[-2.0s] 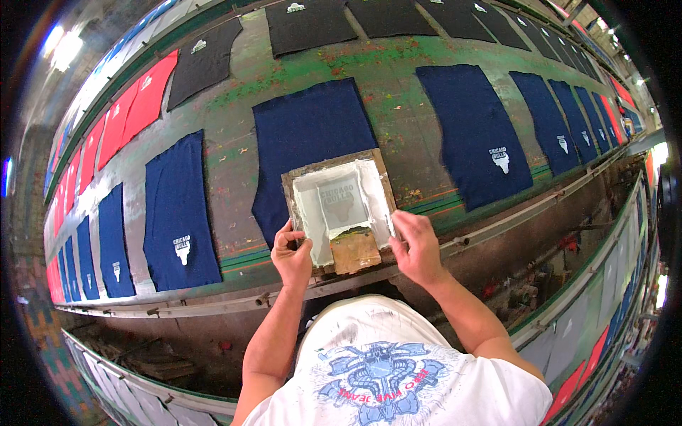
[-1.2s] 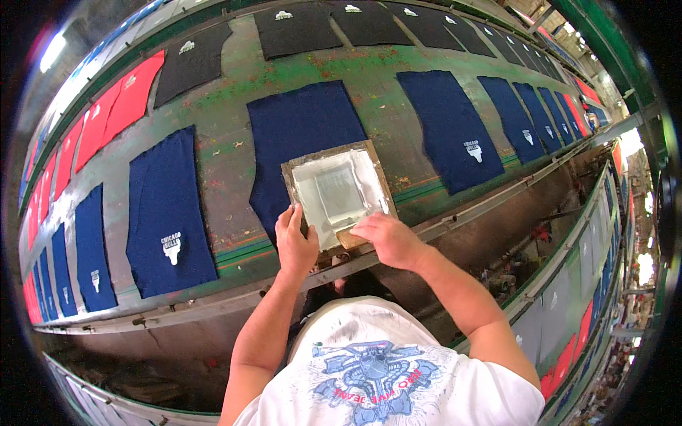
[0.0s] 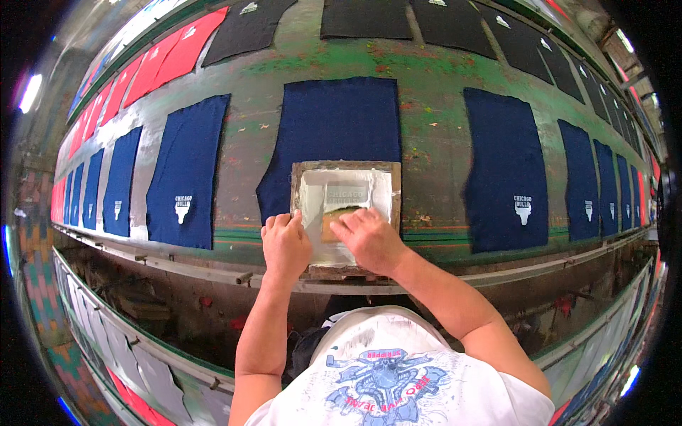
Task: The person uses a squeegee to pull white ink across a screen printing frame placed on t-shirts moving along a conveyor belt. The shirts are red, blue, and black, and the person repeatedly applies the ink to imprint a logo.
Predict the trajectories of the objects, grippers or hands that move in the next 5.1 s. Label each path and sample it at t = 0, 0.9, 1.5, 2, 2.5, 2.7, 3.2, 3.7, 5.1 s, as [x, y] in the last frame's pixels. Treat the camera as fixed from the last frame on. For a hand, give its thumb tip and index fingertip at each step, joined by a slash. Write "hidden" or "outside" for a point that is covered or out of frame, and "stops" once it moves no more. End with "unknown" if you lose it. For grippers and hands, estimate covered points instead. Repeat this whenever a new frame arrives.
wooden screen printing frame: [346, 216] [351, 216] [351, 217] [342, 207] [445, 184] [498, 203] [515, 217] [505, 216] [499, 213]
wooden squeegee: [342, 226] [343, 261] [343, 261] [343, 261] [343, 261] [343, 261] [343, 261] [343, 261] [511, 204]
left hand: [298, 231]/[300, 216] [308, 234]/[303, 210] [310, 235]/[306, 224] [294, 225]/[289, 218] [383, 210]/[382, 201] [454, 225]/[460, 217] [483, 232]/[486, 227] [480, 230]/[477, 212] [473, 228]/[468, 203]
right hand: [348, 239]/[337, 227] [358, 159]/[358, 152] [368, 147]/[368, 150] [385, 152]/[393, 124] [486, 244]/[491, 219] [526, 249]/[528, 230] [541, 255]/[542, 239] [531, 263]/[539, 246] [522, 214]/[516, 202]

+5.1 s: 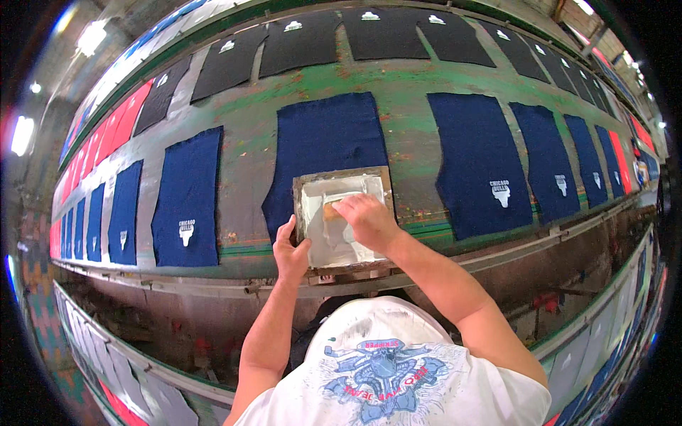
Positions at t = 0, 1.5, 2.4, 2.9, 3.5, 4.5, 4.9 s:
wooden screen printing frame: [344, 220] [348, 223] [341, 208] [461, 192] [491, 201] stops
wooden squeegee: [343, 209] [351, 256] [351, 256] [351, 256] [351, 256] [504, 218] [512, 232]
left hand: [307, 240]/[295, 216] [310, 245]/[299, 218] [301, 233]/[294, 223] [419, 217]/[421, 209] [462, 221]/[463, 215] [461, 216]/[451, 193] [464, 218]/[456, 194]
right hand: [351, 218]/[337, 206] [356, 165]/[355, 167] [409, 183]/[408, 164] [500, 223]/[498, 208] [523, 226]/[522, 213] [516, 225]/[506, 217] [516, 238]/[509, 230]

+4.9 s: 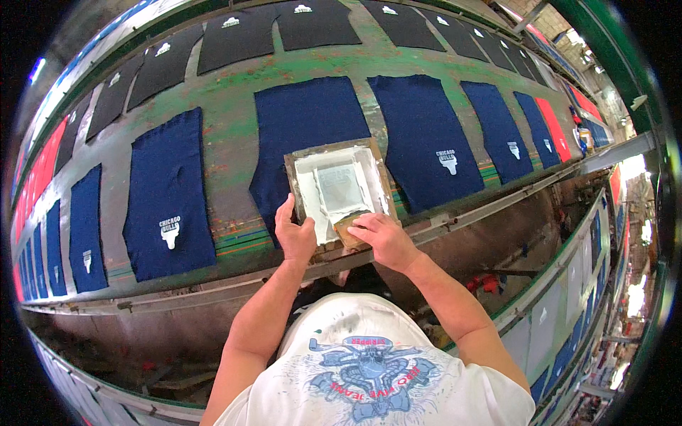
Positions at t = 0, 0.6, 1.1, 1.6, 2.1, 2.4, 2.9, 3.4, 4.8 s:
wooden screen printing frame: [341, 197] [336, 196] [337, 198] [329, 201] [335, 202] [339, 199] [344, 197] [330, 177] [443, 171]
wooden squeegee: [355, 231] [331, 171] [340, 206] [349, 231] [354, 226] stops
left hand: [307, 219]/[292, 195] [300, 221]/[285, 198] [299, 224]/[284, 201] [294, 223]/[279, 201] [299, 226]/[282, 203] [304, 228]/[289, 204] [308, 230]/[299, 212] [292, 213]/[279, 196] [414, 195]/[412, 189]
right hand: [367, 238]/[352, 230] [342, 176]/[324, 168] [348, 219]/[334, 208] [356, 246]/[344, 233] [335, 136]/[339, 130] [333, 149]/[337, 135] [331, 146]/[335, 130] [405, 183]/[403, 162] [481, 200]/[482, 184]

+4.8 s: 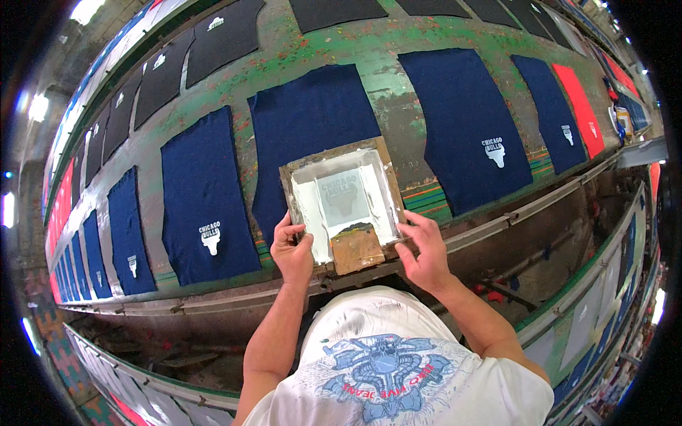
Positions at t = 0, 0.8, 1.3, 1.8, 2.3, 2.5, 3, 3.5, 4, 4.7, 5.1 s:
wooden squeegee: [356, 248] [353, 248] [350, 238] [359, 249] [336, 195] [336, 193] [337, 172] [350, 228] [355, 250] stops
left hand: [309, 235]/[303, 229] [314, 233]/[306, 220] [310, 237]/[302, 212] [304, 236]/[305, 211] [304, 235]/[303, 211] [303, 235]/[301, 211] [304, 236]/[302, 211] [304, 233]/[301, 213] [300, 230]/[296, 214] [310, 236]/[295, 215] [313, 241]/[303, 229]
right hand: [398, 248]/[399, 226] [345, 248]/[346, 216] [372, 246]/[355, 237] [382, 256]/[363, 246] [357, 200]/[339, 192] [353, 201]/[335, 192] [358, 175]/[338, 169] [363, 240]/[349, 230] [366, 266]/[355, 252] [311, 122]/[312, 123] [304, 131]/[311, 131]

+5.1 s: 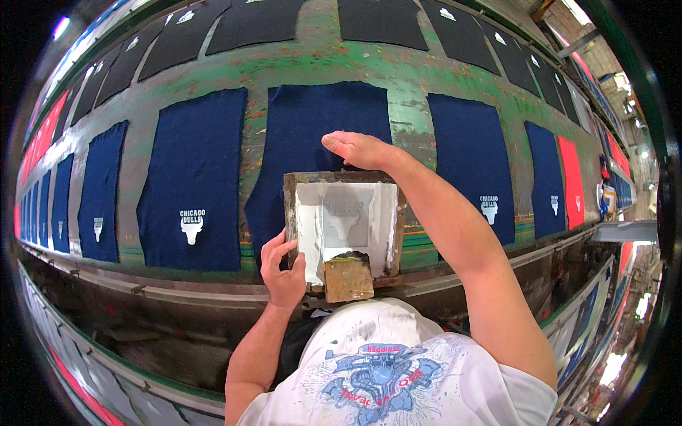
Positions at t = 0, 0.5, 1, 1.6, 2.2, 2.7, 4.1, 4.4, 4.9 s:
wooden screen printing frame: [343, 230] [335, 212] [443, 205] [484, 220] [472, 215] stops
wooden squeegee: [347, 278] [347, 278] [347, 278] [347, 278] [347, 278] [488, 239] [495, 195] [490, 218] [494, 214]
left hand: [299, 254]/[293, 241] [284, 240]/[276, 229] [385, 225]/[388, 200] [447, 234]/[450, 226] [446, 230]/[447, 224] [451, 230]/[450, 225] [453, 234]/[445, 208] [448, 234]/[441, 210] [446, 231]/[442, 209]
right hand: [321, 141]/[323, 142] [422, 205]/[429, 178] [488, 249]/[481, 227] [519, 247]/[510, 231] [503, 257]/[510, 242] [502, 246]/[499, 234] [494, 200]/[488, 188] [494, 225]/[488, 216] [497, 216]/[489, 210]

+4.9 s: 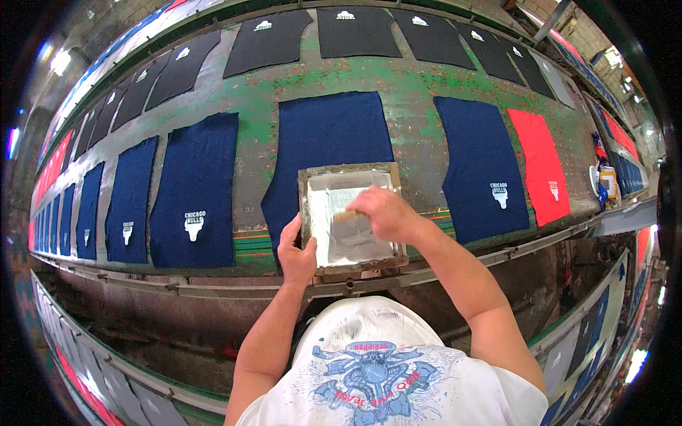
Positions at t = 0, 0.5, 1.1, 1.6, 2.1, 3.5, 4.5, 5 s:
wooden screen printing frame: [352, 218] [351, 218] [345, 218] [351, 220] [353, 219] [493, 198] [484, 201] [495, 202]
wooden squeegee: [351, 214] [350, 222] [354, 257] [359, 257] [359, 257] [359, 257] [478, 231] [499, 234]
left hand: [311, 238]/[300, 214] [313, 240]/[301, 216] [302, 238]/[292, 215] [310, 240]/[296, 213] [314, 247]/[308, 227] [465, 220]/[468, 204] [460, 219]/[461, 212] [471, 219]/[469, 197]
right hand: [368, 217]/[350, 211] [364, 232]/[348, 221] [358, 272]/[349, 259] [361, 158]/[356, 158] [359, 156]/[354, 157] [525, 232]/[522, 219] [515, 238]/[510, 229] [520, 237]/[512, 229]

